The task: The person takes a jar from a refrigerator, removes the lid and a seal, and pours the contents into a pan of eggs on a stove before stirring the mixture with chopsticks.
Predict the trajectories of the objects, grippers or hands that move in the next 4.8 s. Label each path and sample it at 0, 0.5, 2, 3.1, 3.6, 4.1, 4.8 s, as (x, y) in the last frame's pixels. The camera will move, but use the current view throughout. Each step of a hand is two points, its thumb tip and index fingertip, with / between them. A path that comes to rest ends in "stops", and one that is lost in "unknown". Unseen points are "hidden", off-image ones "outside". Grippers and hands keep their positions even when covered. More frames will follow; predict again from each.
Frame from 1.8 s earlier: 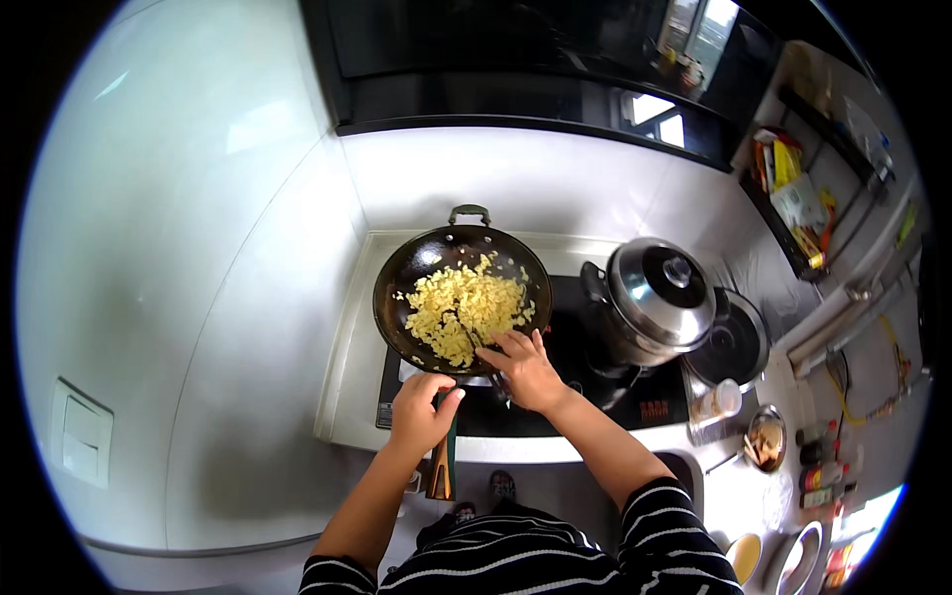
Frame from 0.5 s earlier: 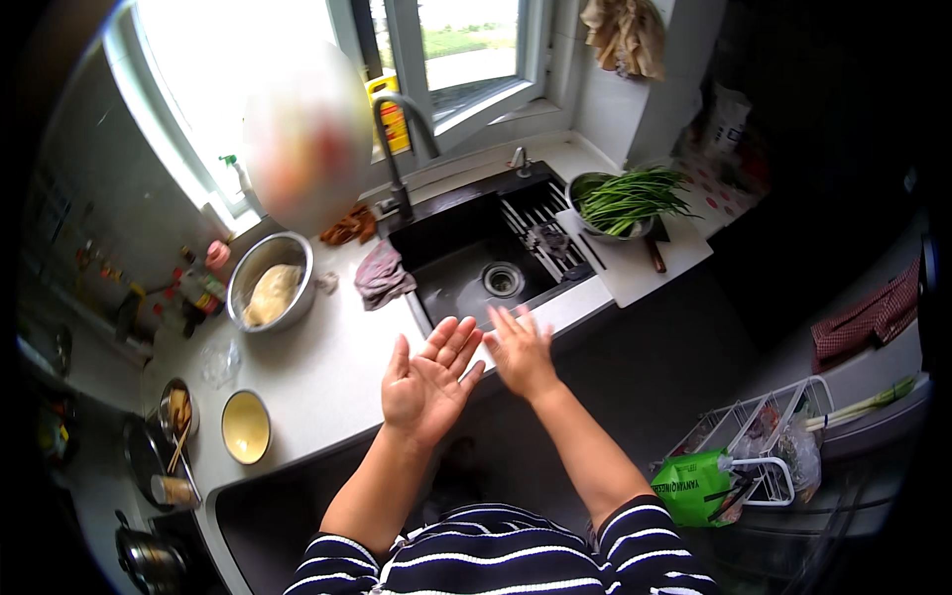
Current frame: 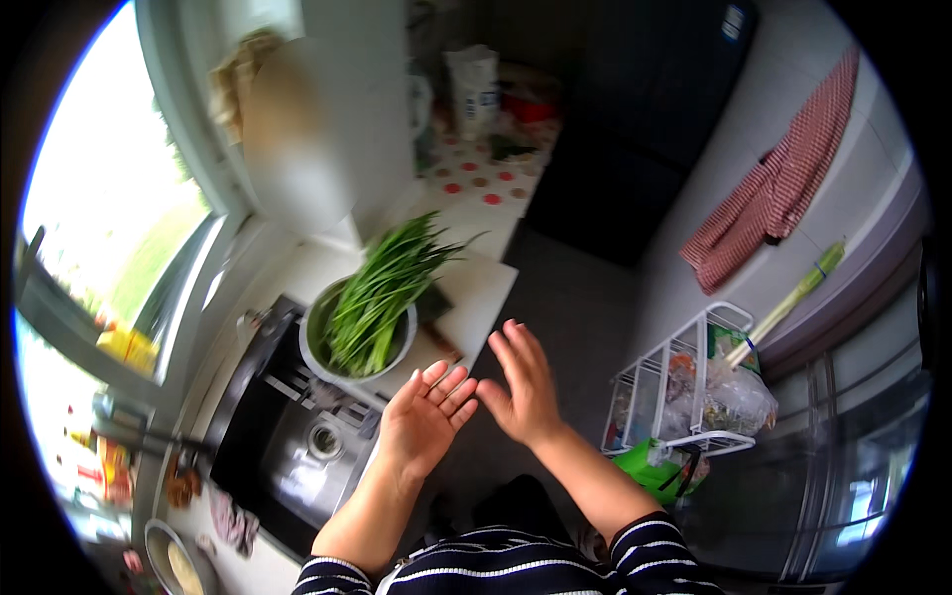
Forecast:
clear plastic jar of dried shrimp: hidden hidden hidden outside outside outside (646, 94)
clear plastic jar lid: hidden hidden hidden hidden outside (646, 9) (652, 78)
dark blue-grey refrigerator door: (617, 74) (617, 74) (612, 48) outside stops
dark blue-grey refrigerator door with sticker: (692, 97) (692, 97) (705, 91) (708, 62) stops
left hand: (413, 372)/(444, 365) (608, 182)/(619, 185) (583, 146)/(594, 158) (630, 98)/(633, 94) (649, 4)/outside (644, 5)/outside (652, 103)/(642, 82)
right hand: (477, 388)/(491, 340) (609, 227)/(608, 201) (654, 183)/(651, 182) (640, 107)/(639, 108) outside outside (669, 68)/(659, 76)

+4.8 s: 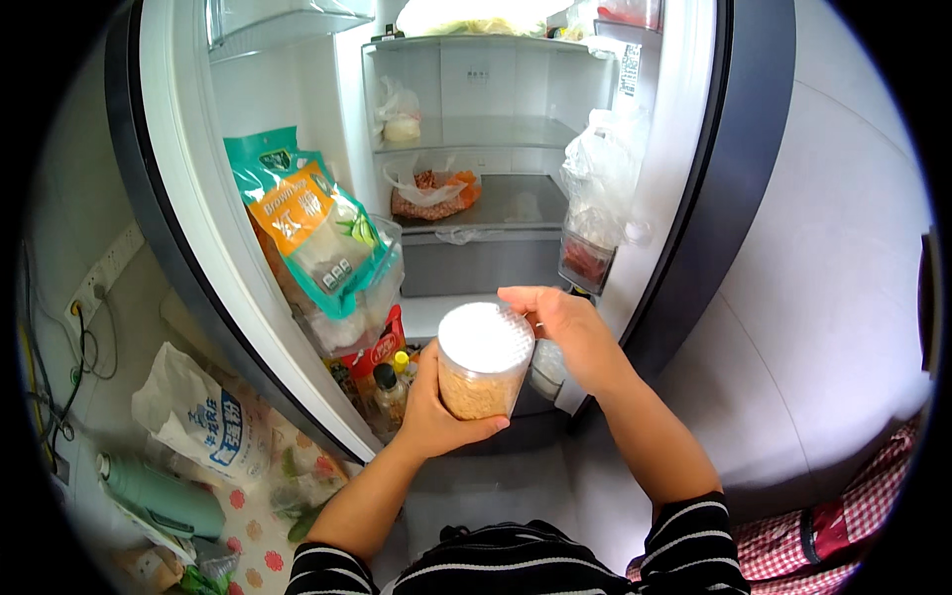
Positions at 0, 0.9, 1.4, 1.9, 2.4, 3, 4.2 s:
clear plastic jar of dried shrimp: (482, 372) (506, 511) (500, 484) (485, 498) (353, 412) (480, 310) (434, 392)
clear plastic jar lid: (485, 335) (515, 479) (514, 465) (539, 430) (676, 391) (680, 370) (455, 296)
white printed jar seal: hidden hidden hidden (495, 477) (316, 407) (480, 278) (419, 342)
dark blue-grey refrigerator door: (178, 223) (178, 223) (178, 223) (178, 223) (323, 256) (399, 167) (421, 192)
dark blue-grey refrigerator door with sticker: (707, 208) (707, 208) (707, 208) (707, 208) (707, 208) (700, 173) outside
left hand: (505, 420)/(459, 333) (458, 546)/(537, 485) (489, 538)/(514, 460) (448, 548)/(512, 480) (395, 466)/(329, 366) (505, 352)/(453, 258) (409, 440)/(441, 357)
right hand: (535, 292)/(505, 290) (539, 507)/(464, 463) (539, 506)/(465, 437) (569, 480)/(495, 380) (678, 463)/(721, 331) (667, 428)/(729, 341) (488, 300)/(441, 256)

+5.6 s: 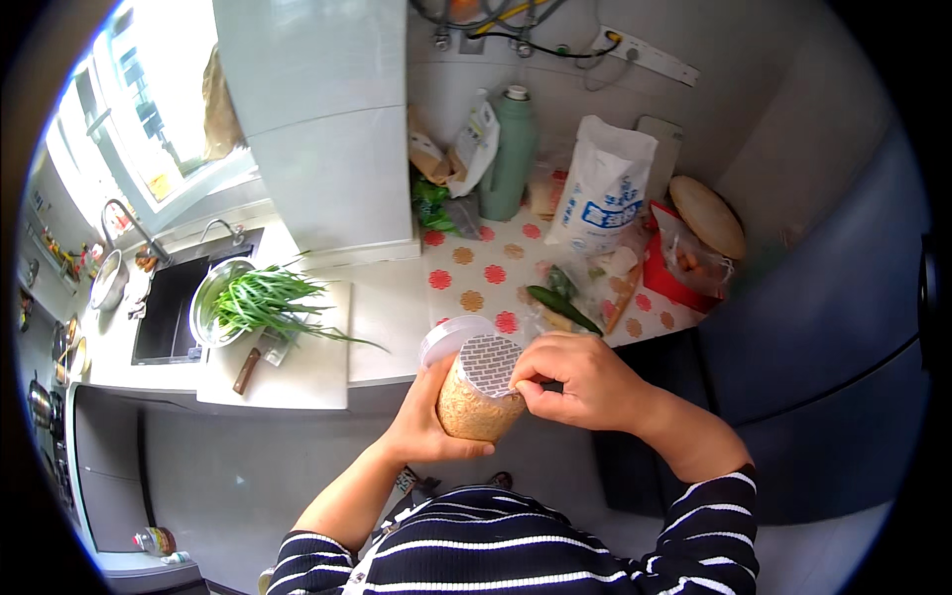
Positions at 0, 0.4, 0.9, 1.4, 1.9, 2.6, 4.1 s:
clear plastic jar of dried shrimp: (480, 396) (351, 399) (241, 481) (282, 441) (274, 393) (171, 490) hidden
clear plastic jar lid: (451, 336) (316, 324) (248, 405) (240, 326) (232, 350) (144, 473) hidden
white printed jar seal: (491, 364) (316, 363) (174, 422) (199, 384) (219, 357) (126, 479) hidden
left hand: (488, 452)/(470, 353) (348, 461)/(344, 341) (307, 490)/(228, 364) (305, 489)/(247, 339) (307, 437)/(258, 350) (204, 513)/(151, 468) unknown
right hand: (524, 389)/(524, 382) (354, 350)/(354, 357) (170, 458)/(191, 439) (235, 401)/(217, 385) (259, 373)/(225, 351) (149, 487)/(131, 493) unknown

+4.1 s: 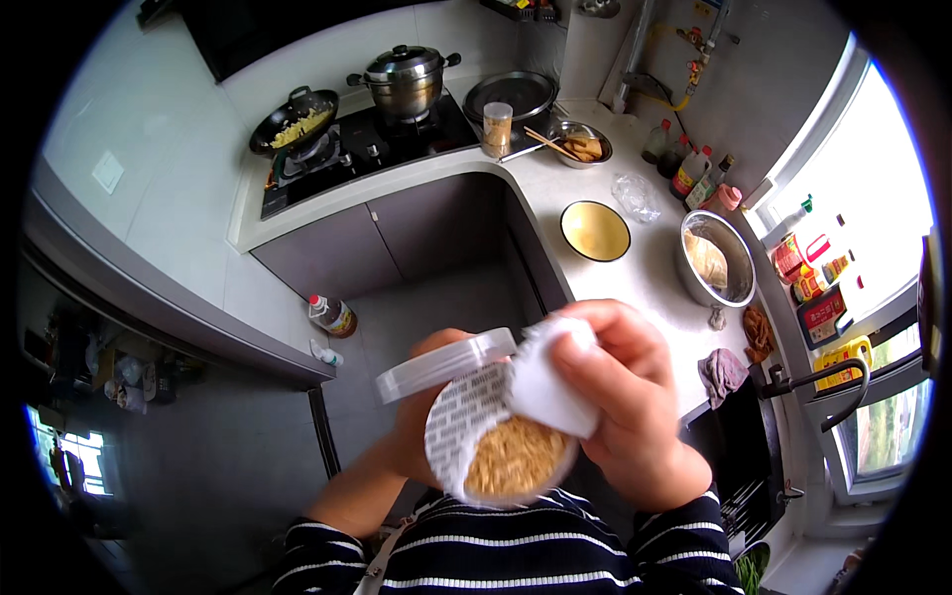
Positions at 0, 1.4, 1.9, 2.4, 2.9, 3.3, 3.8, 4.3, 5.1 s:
clear plastic jar of dried shrimp: (503, 443) (430, 288) (330, 234) (268, 126) (264, 114) (261, 120) (246, 127) (248, 126) (252, 119)
clear plastic jar lid: (446, 364) (385, 255) (296, 224) (242, 127) (249, 113) (244, 122) (225, 131) (226, 130) (232, 121)
white printed jar seal: (503, 402) (410, 245) (325, 209) (258, 115) (261, 103) (257, 110) (242, 118) stops
left hand: (491, 434)/(494, 357) (454, 325)/(406, 254) (355, 257)/(300, 219) (284, 138)/(247, 119) (275, 124)/(250, 107) (271, 130)/(245, 118) (260, 132)/(229, 130) (263, 128)/(233, 129) (266, 126)/(235, 117)
right hand: (572, 338)/(547, 320) (439, 256)/(447, 243) (335, 217)/(326, 203) (272, 104)/(264, 105) (274, 105)/(268, 107) (277, 97)/(275, 96) (292, 99)/(289, 102) (286, 97)/(287, 97) (254, 98)/(254, 97)

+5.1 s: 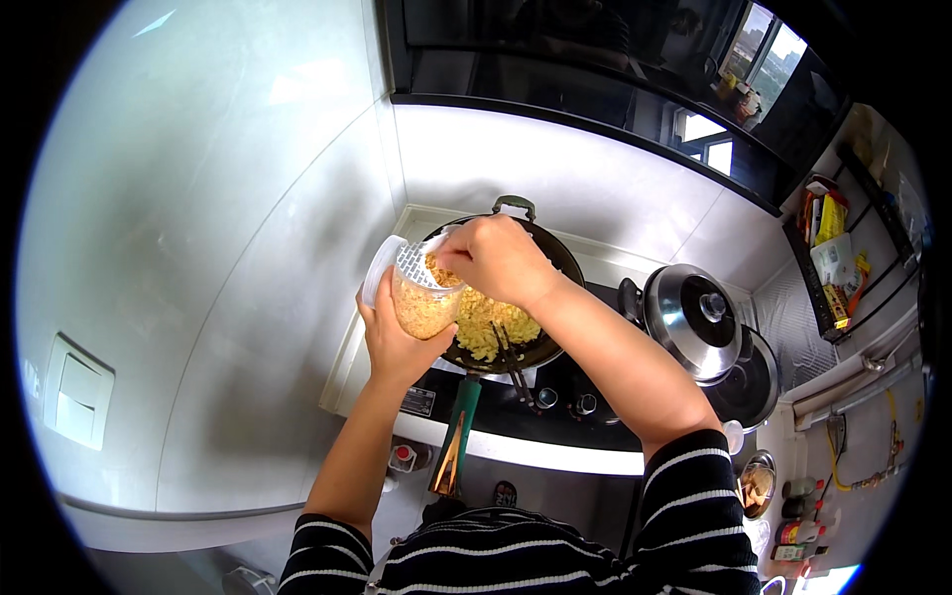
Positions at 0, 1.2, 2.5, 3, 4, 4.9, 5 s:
clear plastic jar of dried shrimp: (425, 296) (417, 283) (427, 271) (426, 270) (461, 276) (437, 266) (443, 269)
clear plastic jar lid: (381, 269) (374, 263) (388, 245) (383, 247) (434, 248) (390, 246) (395, 247)
white printed jar seal: (415, 262) (416, 250) (430, 234) (427, 234) (465, 237) (433, 228) (440, 231)
left hand: (448, 326)/(389, 268) (436, 311)/(383, 262) (445, 303)/(390, 245) (450, 302)/(396, 252) (468, 304)/(435, 244) (465, 298)/(418, 254) (470, 302)/(423, 254)
right hand: (448, 268)/(447, 260) (504, 224)/(501, 222) (455, 250)/(466, 252) (466, 247)/(454, 243) (487, 268)/(482, 263) (509, 245)/(498, 235) (513, 244)/(497, 227)

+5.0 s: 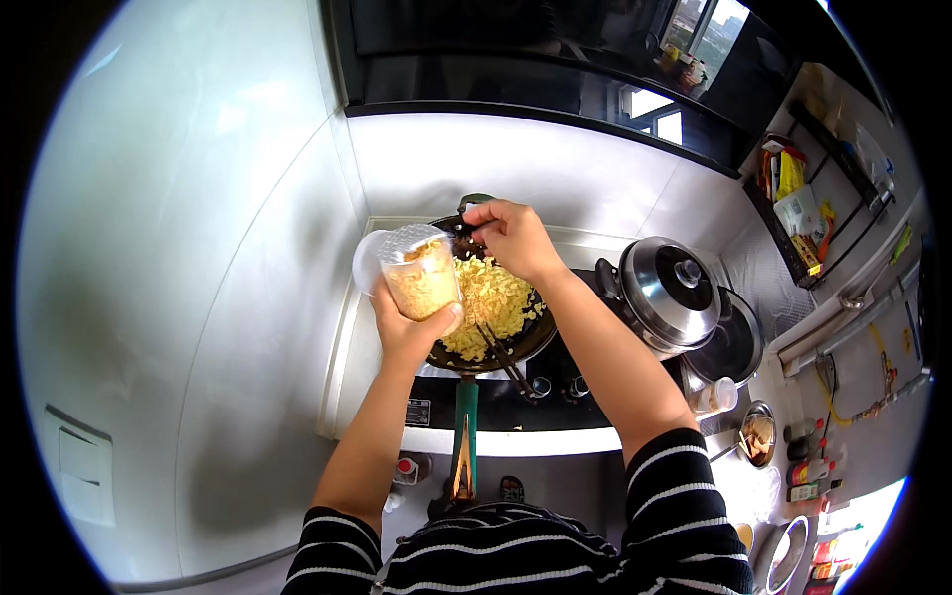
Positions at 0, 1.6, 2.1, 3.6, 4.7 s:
clear plastic jar of dried shrimp: (421, 277) (756, 508) (735, 488) hidden hidden
clear plastic jar lid: (369, 262) (781, 495) (747, 480) hidden hidden
pair of dark chopsticks: (506, 360) hidden hidden (492, 305) (533, 253)
scrambled eggs: (489, 303) (489, 303) (489, 303) (467, 303) (474, 302)
left hand: (453, 305)/(398, 265) (741, 526)/(758, 489) (716, 496)/(730, 464) (446, 382)/(436, 367) (447, 396)/(437, 384)
right hand: (487, 241)/(468, 228) (777, 501)/(782, 473) (736, 474)/(754, 466) (503, 289)/(510, 290) (531, 243)/(538, 250)

